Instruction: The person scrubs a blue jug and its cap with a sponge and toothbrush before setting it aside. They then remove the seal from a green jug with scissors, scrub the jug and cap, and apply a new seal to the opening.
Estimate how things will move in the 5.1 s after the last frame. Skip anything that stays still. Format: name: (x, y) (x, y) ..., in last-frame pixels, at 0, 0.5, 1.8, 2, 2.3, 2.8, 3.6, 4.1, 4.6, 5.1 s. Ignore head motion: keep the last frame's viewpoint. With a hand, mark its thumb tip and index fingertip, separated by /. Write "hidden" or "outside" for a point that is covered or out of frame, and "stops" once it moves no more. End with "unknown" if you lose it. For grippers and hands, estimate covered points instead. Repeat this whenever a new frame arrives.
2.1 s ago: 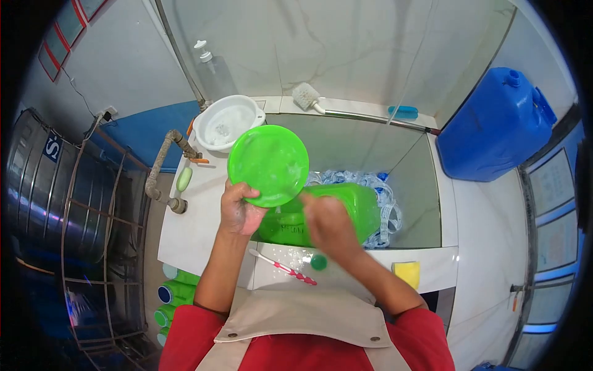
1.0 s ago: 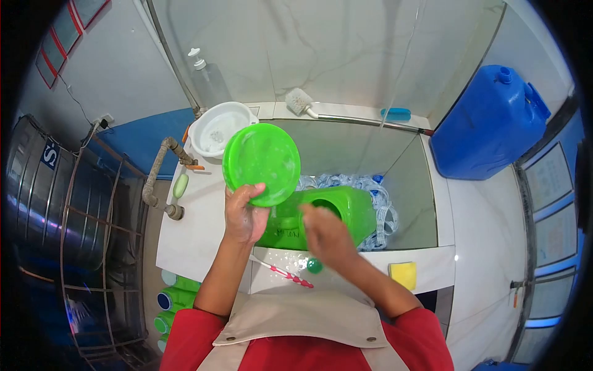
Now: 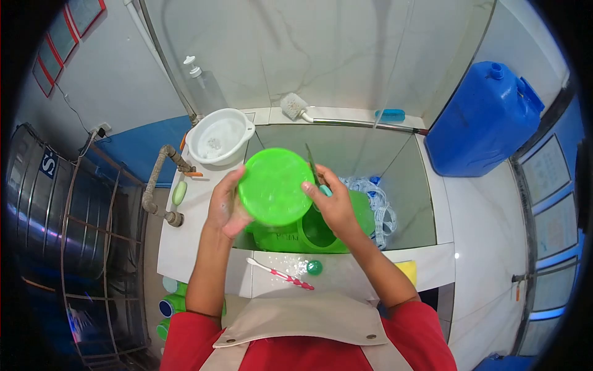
large round green lid: (276, 186) (258, 178) (207, 215) (214, 217) stops
green jug with handwriting: (313, 223) (313, 223) (313, 223) (312, 215) (334, 183) (325, 170) (335, 170) (335, 174) (332, 178) (348, 170)
teal-handled scissors: (318, 176) hidden (381, 214) (380, 212) (380, 184) (379, 145) (378, 161) (370, 160) (384, 147) (394, 131)
left hand: (247, 177)/(270, 168) (244, 205)/(253, 168) (255, 227)/(237, 201) (294, 234)/(286, 214) (319, 180)/(303, 176) (315, 167)/(305, 170) (346, 170)/(338, 172) (337, 177)/(330, 179) (295, 180)/(297, 168) (347, 148)/(339, 139)
right hand: (306, 183)/(309, 166) (308, 222)/(300, 202) (387, 196)/(381, 191) (389, 186)/(383, 183) (386, 166)/(383, 163) (352, 136)/(350, 133) (350, 160)/(350, 157) (371, 154)/(371, 152) (368, 124)/(366, 126) (371, 117)/(369, 118)

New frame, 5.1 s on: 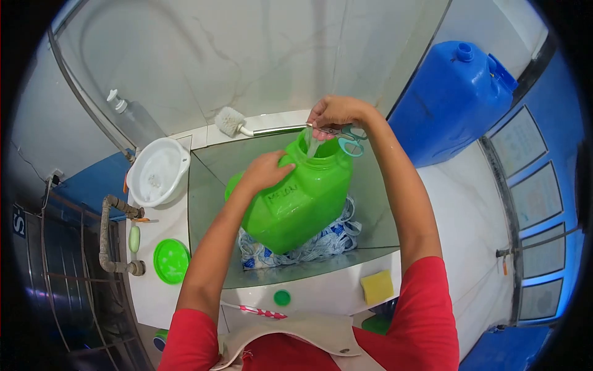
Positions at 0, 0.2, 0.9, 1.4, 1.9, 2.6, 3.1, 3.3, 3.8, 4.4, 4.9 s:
green jug with handwriting: (295, 195) (305, 191) (270, 214) (269, 211) (274, 210) (277, 215) (283, 218) (281, 220) (281, 219) (280, 214) (279, 214)
teal-handled scissors: (344, 138) (342, 135) (311, 170) (290, 194) (302, 207) (323, 212) (326, 186) (316, 201) (329, 197) (331, 189) (331, 187)
left hand: (292, 166)/(282, 154) (312, 149)/(304, 148) (238, 191)/(221, 183) (248, 189)/(245, 176) (245, 187)/(243, 179) (259, 193)/(249, 174) (279, 217)/(274, 196) (273, 222)/(268, 206) (262, 218)/(258, 205) (260, 214)/(255, 203) (259, 211)/(255, 200)
right hand: (314, 127)/(312, 128) (314, 120)/(313, 123) (290, 191)/(283, 190) (269, 221)/(265, 222) (273, 230)/(272, 230) (294, 229)/(290, 228) (330, 187)/(330, 184) (321, 202)/(321, 198) (296, 200)/(295, 197) (296, 198)/(293, 194) (297, 195)/(291, 189)

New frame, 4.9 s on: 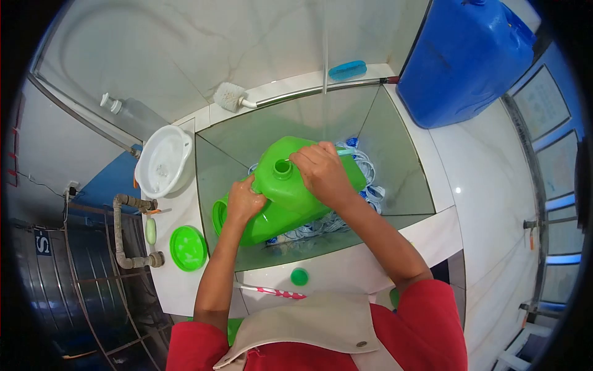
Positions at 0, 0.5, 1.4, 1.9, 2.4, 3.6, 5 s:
green jug with handwriting: (287, 188) (284, 188) (290, 209) (301, 224) (300, 225) (293, 233) (276, 243)
teal-handled scissors: (341, 153) (338, 154) (348, 198) (363, 212) (360, 203) (364, 195) (340, 195)
left hand: (267, 186)/(263, 175) (264, 182)/(259, 173) (308, 219)/(297, 198) (315, 237)/(306, 213) (315, 237)/(305, 214) (318, 238)/(304, 216) (315, 238)/(300, 219)
right hand: (303, 166)/(296, 160) (299, 171)/(290, 165) (318, 214)/(312, 209) (324, 234)/(318, 231) (333, 227)/(328, 223) (329, 228)/(320, 225) (323, 232)/(312, 231)

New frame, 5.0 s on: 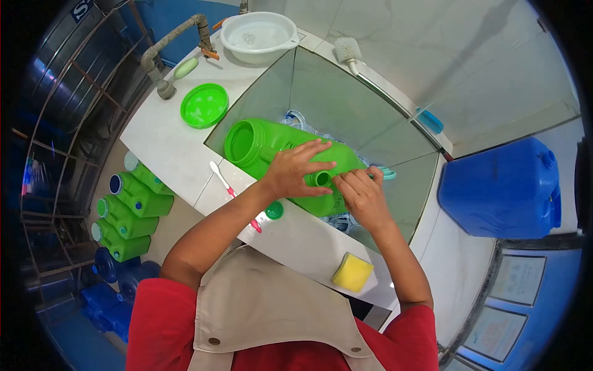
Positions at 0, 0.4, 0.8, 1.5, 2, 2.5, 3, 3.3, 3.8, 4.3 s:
teal-handled scissors: (383, 173) (381, 167) (380, 165) (376, 161) (344, 176) (376, 175) (375, 171) (375, 173) (332, 186) hidden
right hand: (343, 189)/(339, 179) (344, 184)/(336, 175) (342, 184)/(335, 174) (342, 185)/(336, 177) (344, 184)/(345, 176) (351, 189)/(343, 178) (348, 188)/(339, 177) (349, 188)/(342, 179) (349, 195)/(339, 184) (341, 201)/(337, 188)

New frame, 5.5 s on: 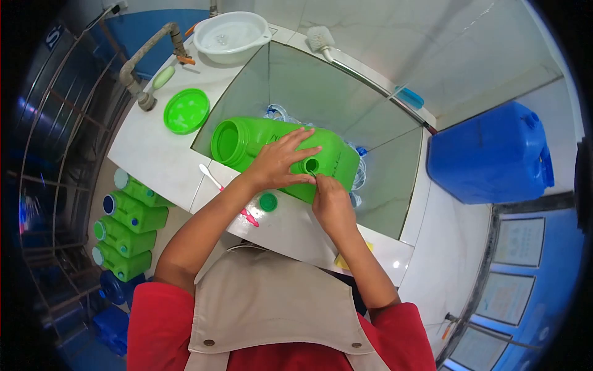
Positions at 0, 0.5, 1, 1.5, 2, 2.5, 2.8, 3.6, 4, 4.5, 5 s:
green jug with handwriting: (287, 157) (288, 154) (288, 151) (287, 150) (287, 148) (287, 148) (287, 147) (299, 153) (305, 160) (316, 161) (313, 157)
teal-handled scissors: (314, 176) (313, 173) (307, 171) (310, 167) (310, 164) (306, 160) (308, 164) (335, 223) (343, 221) stops
pink and white toothbrush: (227, 194) (227, 194) (227, 194) (227, 194) (227, 194) (227, 194) (227, 194) (227, 194) (226, 205) (343, 204) (330, 191)
left hand: (312, 183)/(320, 149) (307, 182)/(321, 150) (303, 177)/(319, 152) (304, 178)/(318, 154) (304, 180)/(317, 153) (299, 178)/(314, 154) (298, 184)/(314, 156) (301, 171)/(313, 150) (302, 129)/(306, 127) (313, 139)/(309, 125) (322, 146)/(311, 127)
right hand: (321, 189)/(320, 183) (311, 187)/(313, 179) (300, 188)/(306, 178) (307, 184)/(308, 180) (305, 186)/(309, 180) (298, 183)/(300, 179) (300, 187)/(305, 182) (305, 214)/(309, 210) (237, 223)/(238, 212) (336, 222)/(337, 212) (323, 207)/(334, 191)

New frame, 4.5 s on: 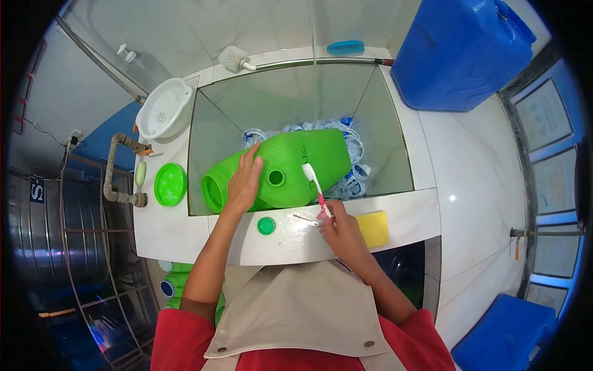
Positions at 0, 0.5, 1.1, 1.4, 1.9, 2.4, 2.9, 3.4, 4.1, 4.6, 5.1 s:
green jug with handwriting: (278, 171) (273, 169) (267, 174) (268, 174) (272, 175) (267, 174) (254, 178) (266, 176) (278, 173) stops
teal-handled scissors: (313, 221) (313, 221) (313, 221) (313, 221) (313, 221) (313, 221) (313, 221) (296, 232) (286, 184) (286, 182) (289, 179)
pink and white toothbrush: (320, 196) (302, 192) (296, 186) (304, 188) (306, 194) (304, 196) (275, 237) (253, 245) stops
left hand: (259, 157)/(256, 144) (271, 157)/(258, 144) (268, 160)/(258, 146) (263, 160)/(260, 146) (264, 159)/(261, 146) (257, 159)/(257, 145) (244, 162)/(251, 152) (260, 169)/(255, 154) stops
right hand: (323, 215)/(323, 204) (304, 208)/(305, 189) (299, 206)/(300, 187) (304, 215)/(307, 195) (307, 216)/(314, 196) (303, 215)/(308, 196) (279, 251)/(271, 230) (313, 237)/(317, 220) (292, 209)/(295, 186) (292, 209)/(297, 184) (296, 207)/(300, 182)

